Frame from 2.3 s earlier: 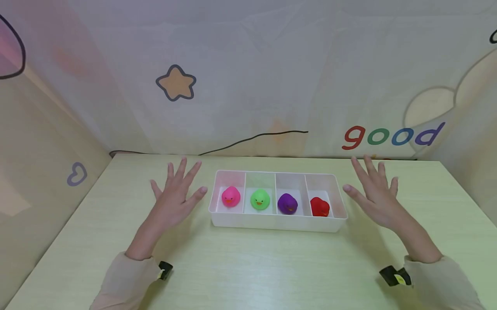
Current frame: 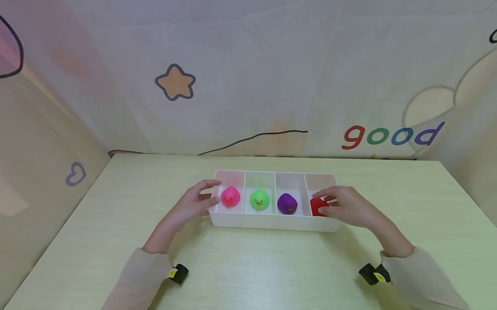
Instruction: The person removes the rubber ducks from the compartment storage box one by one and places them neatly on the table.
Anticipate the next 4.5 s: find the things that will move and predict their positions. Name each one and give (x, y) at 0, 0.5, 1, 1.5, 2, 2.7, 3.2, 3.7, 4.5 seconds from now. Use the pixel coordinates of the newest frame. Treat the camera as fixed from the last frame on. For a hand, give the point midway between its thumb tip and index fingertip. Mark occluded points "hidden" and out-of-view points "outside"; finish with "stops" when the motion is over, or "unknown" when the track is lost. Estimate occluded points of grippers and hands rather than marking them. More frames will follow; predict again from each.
red rubber duck: (318, 206) (317, 206) (316, 207) (319, 197) (328, 188) (357, 187) (357, 197) (353, 204) (351, 208)
right hand: (315, 201) (313, 207) (313, 205) (316, 198) (330, 187) (358, 184) (357, 193) (352, 201) (349, 205)

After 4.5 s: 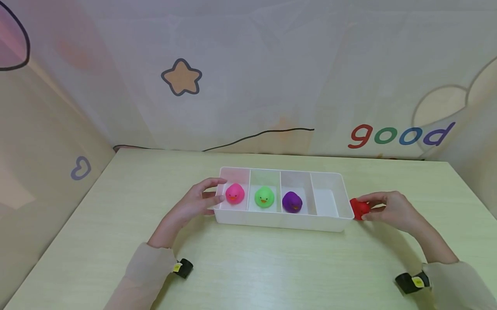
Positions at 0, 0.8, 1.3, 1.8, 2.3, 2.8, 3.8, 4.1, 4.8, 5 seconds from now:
purple rubber duck: (292, 202) (292, 202) (292, 202) (292, 202) (292, 202) (292, 202) (289, 203) (290, 200) (298, 188) (304, 187)
right hand: (355, 205) (355, 199) (346, 190) (324, 188) (303, 191) (291, 195) (288, 203) (288, 201) (299, 188) (305, 187)

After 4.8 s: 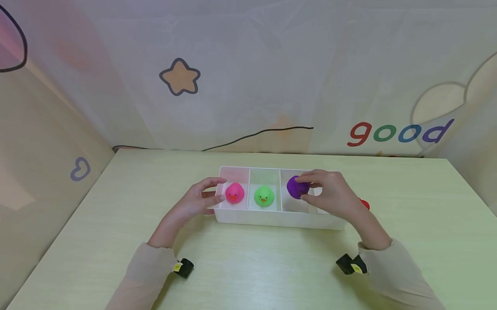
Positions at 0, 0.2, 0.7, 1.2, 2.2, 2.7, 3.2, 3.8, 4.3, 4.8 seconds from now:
purple rubber duck: (297, 187) (304, 186) (326, 183) (354, 184) (383, 198) (380, 206) (381, 210) stops
right hand: (299, 187) (305, 185) (326, 182) (354, 182) (381, 194) (376, 202) (376, 206) (375, 208) (375, 197) (359, 186)

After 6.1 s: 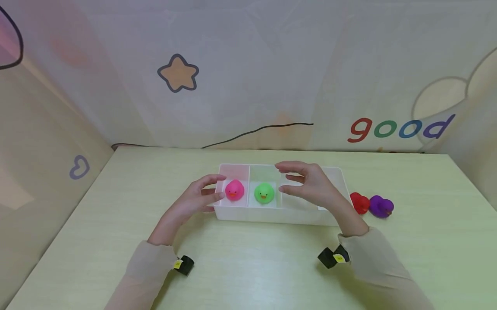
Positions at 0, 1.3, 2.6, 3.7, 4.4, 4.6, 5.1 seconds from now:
green rubber duck: (264, 193) (259, 194) (272, 181) (323, 176) (367, 182) (378, 185) (398, 191)
right hand: (279, 177) (262, 192) (272, 179) (322, 172) (364, 178) (373, 181) (392, 187)

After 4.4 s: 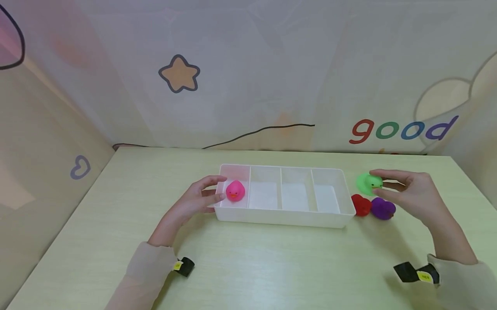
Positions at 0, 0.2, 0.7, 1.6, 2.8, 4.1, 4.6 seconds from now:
green rubber duck: (369, 183) (380, 187) (401, 193) (404, 208) (405, 210) hidden (405, 209)
right hand: (365, 180) (375, 183) (394, 189) (395, 201) (394, 201) (348, 183) (313, 183)

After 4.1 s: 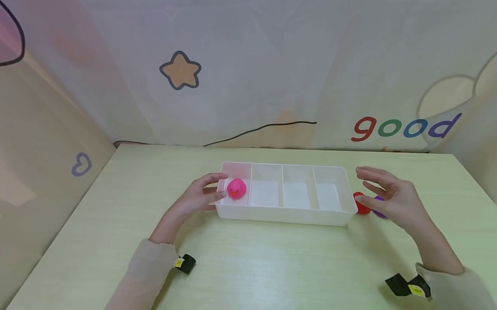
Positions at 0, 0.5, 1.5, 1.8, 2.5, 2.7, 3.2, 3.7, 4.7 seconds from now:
pink rubber duck: (237, 189) (237, 189) (237, 189) (237, 189) (231, 189) (231, 189) (230, 190) (237, 186) (279, 174)
right hand: (350, 182) (315, 181) (255, 181) (241, 183) (234, 190) (233, 191) (233, 190) (239, 186) (283, 173)

